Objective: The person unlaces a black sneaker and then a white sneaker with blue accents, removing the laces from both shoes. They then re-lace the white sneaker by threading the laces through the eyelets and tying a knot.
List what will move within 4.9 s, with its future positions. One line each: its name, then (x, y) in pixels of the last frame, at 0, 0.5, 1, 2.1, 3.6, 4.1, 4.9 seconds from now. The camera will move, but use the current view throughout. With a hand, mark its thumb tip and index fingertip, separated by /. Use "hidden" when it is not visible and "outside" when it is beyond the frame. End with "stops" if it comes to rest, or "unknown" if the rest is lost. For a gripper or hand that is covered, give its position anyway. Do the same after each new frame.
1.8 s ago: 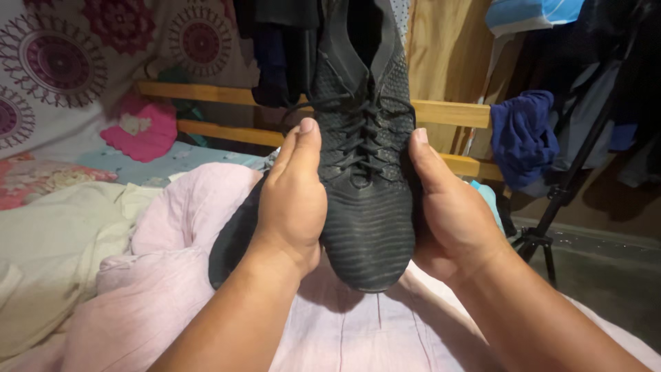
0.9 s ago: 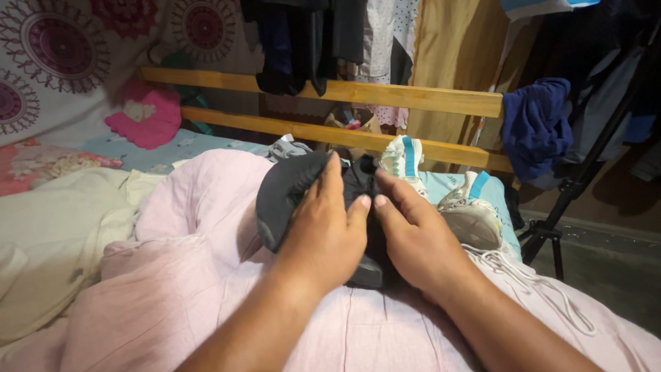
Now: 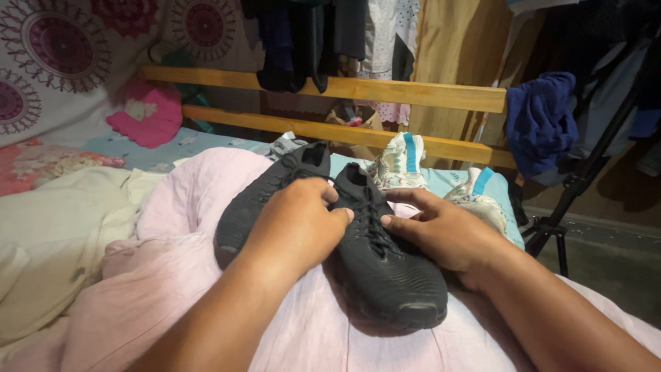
left hand: (346, 211)/(331, 197) (349, 187)/(349, 185) (350, 179)/(353, 176) (371, 168)/(356, 120) (373, 182)/(368, 172) (376, 187)/(372, 168) (334, 168)/(335, 160)
right hand: (382, 218)/(384, 200) (396, 199)/(389, 197) (404, 186)/(403, 180) (383, 172)/(374, 170) (396, 183)/(384, 169) (382, 203)/(381, 176) (422, 157)/(416, 165)

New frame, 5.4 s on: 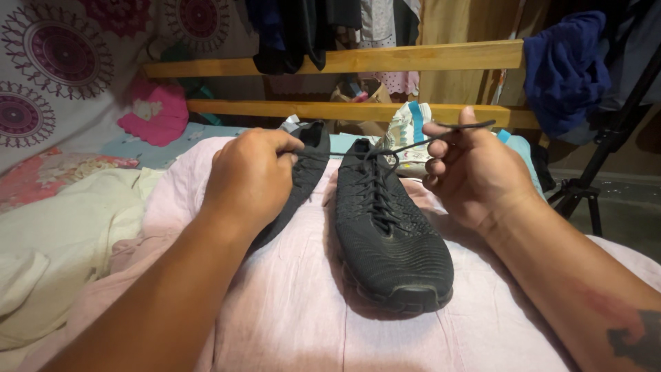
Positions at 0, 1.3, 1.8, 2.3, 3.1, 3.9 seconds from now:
left hand: (291, 157)/(298, 145) (374, 164)/(358, 159) (373, 152)/(374, 139) (377, 151)/(377, 135) (359, 147)/(363, 134) (363, 154)/(367, 140)
right hand: (470, 106)/(428, 128) (388, 179)/(389, 158) (388, 173)/(380, 155) (387, 168)/(380, 157) (388, 173)/(384, 163) (449, 106)/(429, 115)

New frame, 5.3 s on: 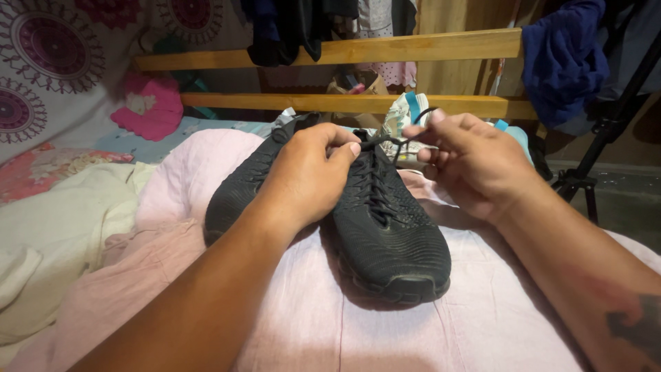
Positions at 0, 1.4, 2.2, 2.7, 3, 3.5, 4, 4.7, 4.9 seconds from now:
left hand: (356, 146)/(353, 143) (344, 159)/(343, 138) (343, 155)/(336, 153) (334, 156)/(327, 153) (332, 159)/(325, 156) (346, 164)/(342, 157) (369, 165)/(360, 161) (363, 146)/(345, 148) (357, 158)/(349, 161)
right hand: (440, 114)/(438, 128) (426, 122)/(450, 110) (394, 167)/(397, 171) (404, 165)/(406, 172) (413, 164)/(413, 173) (396, 176)/(397, 169) (390, 169)/(388, 167) (392, 150)/(390, 151) (381, 164)/(380, 164)

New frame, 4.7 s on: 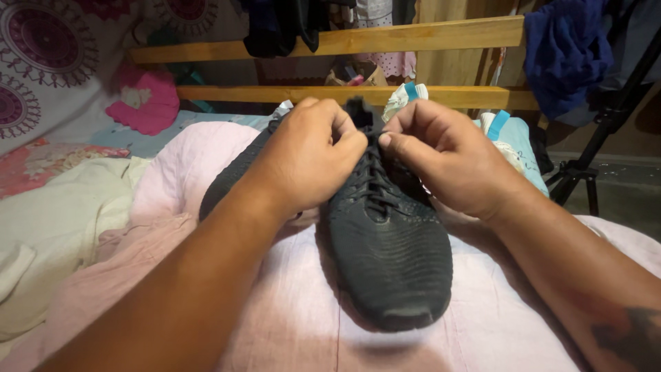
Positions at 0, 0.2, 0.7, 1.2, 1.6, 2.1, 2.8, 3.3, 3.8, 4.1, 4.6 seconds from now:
left hand: (359, 137)/(341, 140) (353, 150)/(345, 153) (332, 156)/(334, 158) (349, 111)/(349, 144) (354, 108)/(369, 130) (365, 139)/(385, 126) (369, 150)/(374, 137) (386, 158)/(366, 147) (376, 144)/(366, 131) (381, 136)/(367, 127) (373, 129)/(361, 126)
right hand: (388, 142)/(387, 142) (377, 156)/(377, 156) (397, 153)/(397, 165) (418, 113)/(406, 127) (408, 111)/(392, 131) (405, 127)/(388, 133) (393, 139)/(382, 141) (389, 127)/(382, 139) (386, 130)/(389, 133) (382, 134)/(379, 143) (380, 144)/(369, 155)

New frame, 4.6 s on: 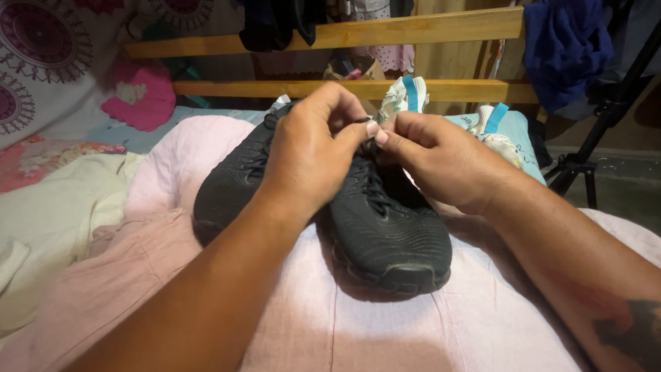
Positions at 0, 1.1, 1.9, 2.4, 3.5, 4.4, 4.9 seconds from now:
left hand: (371, 123)/(359, 119) (371, 118)/(363, 127) (336, 132)/(333, 136) (323, 137)/(320, 143) (318, 138)/(321, 143) (303, 137)/(307, 138) (301, 139)/(304, 141)
right hand: (379, 137)/(368, 149) (394, 124)/(397, 127) (411, 124)/(415, 129) (421, 129)/(426, 132) (426, 135)/(422, 138) (436, 136)/(431, 143) (437, 131)/(435, 136)

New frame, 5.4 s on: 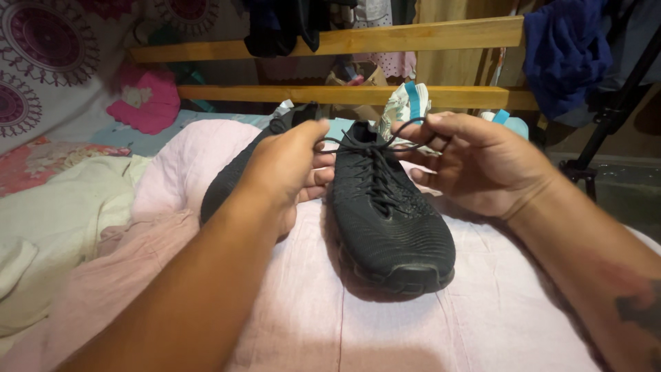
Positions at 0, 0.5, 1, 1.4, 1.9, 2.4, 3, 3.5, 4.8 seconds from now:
left hand: (321, 128)/(327, 148) (368, 136)/(364, 143) (375, 144)/(369, 136) (378, 162)/(377, 150) (354, 156)/(350, 146) (381, 131)/(374, 100) (396, 141)/(389, 135) (378, 129)/(370, 127) (373, 125)/(364, 125)
right hand: (431, 115)/(418, 131) (425, 108)/(400, 119) (428, 93)/(416, 110) (406, 117)/(395, 112) (395, 135)/(380, 120) (389, 132)/(386, 135) (403, 111)/(399, 126) (386, 142)/(370, 134) (386, 143)/(385, 129)

